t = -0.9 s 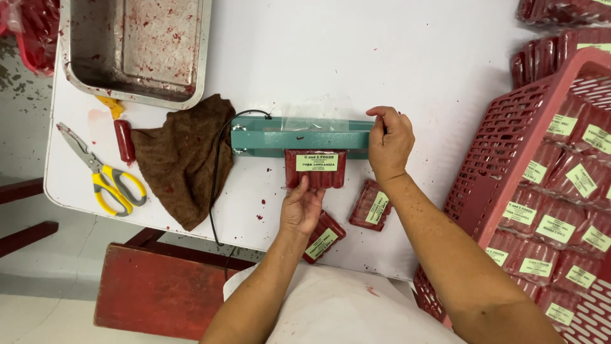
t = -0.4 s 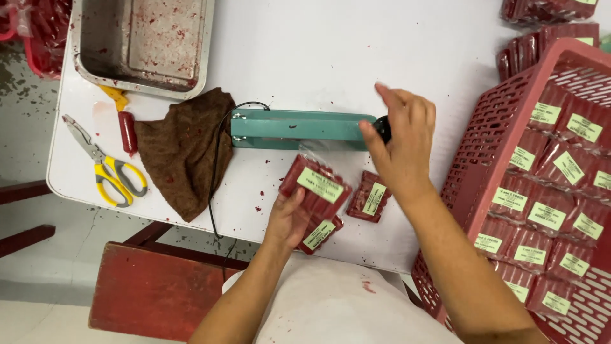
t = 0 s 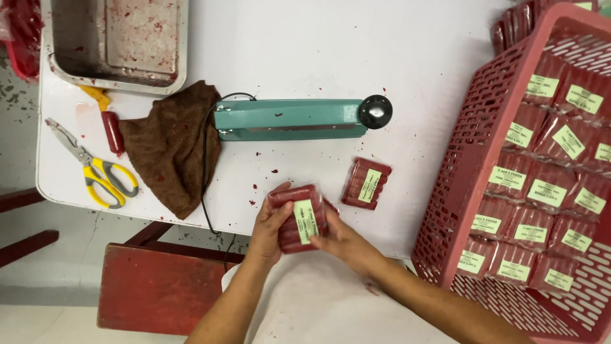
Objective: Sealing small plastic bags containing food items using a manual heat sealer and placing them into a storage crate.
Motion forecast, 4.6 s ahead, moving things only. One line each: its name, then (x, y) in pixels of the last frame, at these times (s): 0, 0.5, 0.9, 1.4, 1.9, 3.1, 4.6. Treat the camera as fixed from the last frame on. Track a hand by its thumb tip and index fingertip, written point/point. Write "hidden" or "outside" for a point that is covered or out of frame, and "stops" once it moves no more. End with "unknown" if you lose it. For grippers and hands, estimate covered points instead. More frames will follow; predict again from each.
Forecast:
labelled bag of red sausages: (298, 219) (317, 217) (311, 222) stops
labelled bag of red sausages: (366, 183) (368, 182) (358, 190) (321, 200) (326, 180) (304, 156) (301, 147)
left hand: (297, 203)/(292, 188) (320, 210)/(306, 186) (346, 186)/(331, 164) (311, 177)/(321, 174) (318, 171)/(317, 161) (294, 164)/(288, 149) (295, 153)/(292, 145)
right hand: (303, 239)/(306, 203) (361, 183)/(397, 170) (357, 194)/(373, 185) (368, 186)/(376, 172) (358, 105)/(364, 86) (368, 89)/(354, 85) (364, 83)/(354, 78)

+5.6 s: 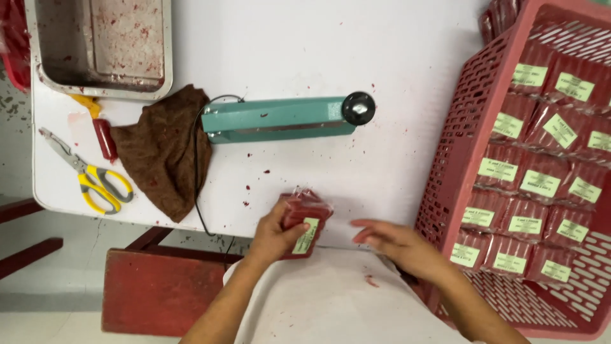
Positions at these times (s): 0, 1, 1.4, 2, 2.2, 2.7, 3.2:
labelled bag of red sausages: (302, 228) (306, 217) stops
labelled bag of red sausages: hidden outside (459, 83) (321, 233) (314, 231) (313, 193) (290, 148)
left hand: (307, 228)/(301, 202) (306, 180)/(308, 165) (411, 192)/(404, 138) (298, 205)/(324, 202) (291, 213)/(302, 205) (302, 180)/(303, 175) (270, 157)/(278, 145)
right hand: (367, 240)/(352, 225) outside unknown

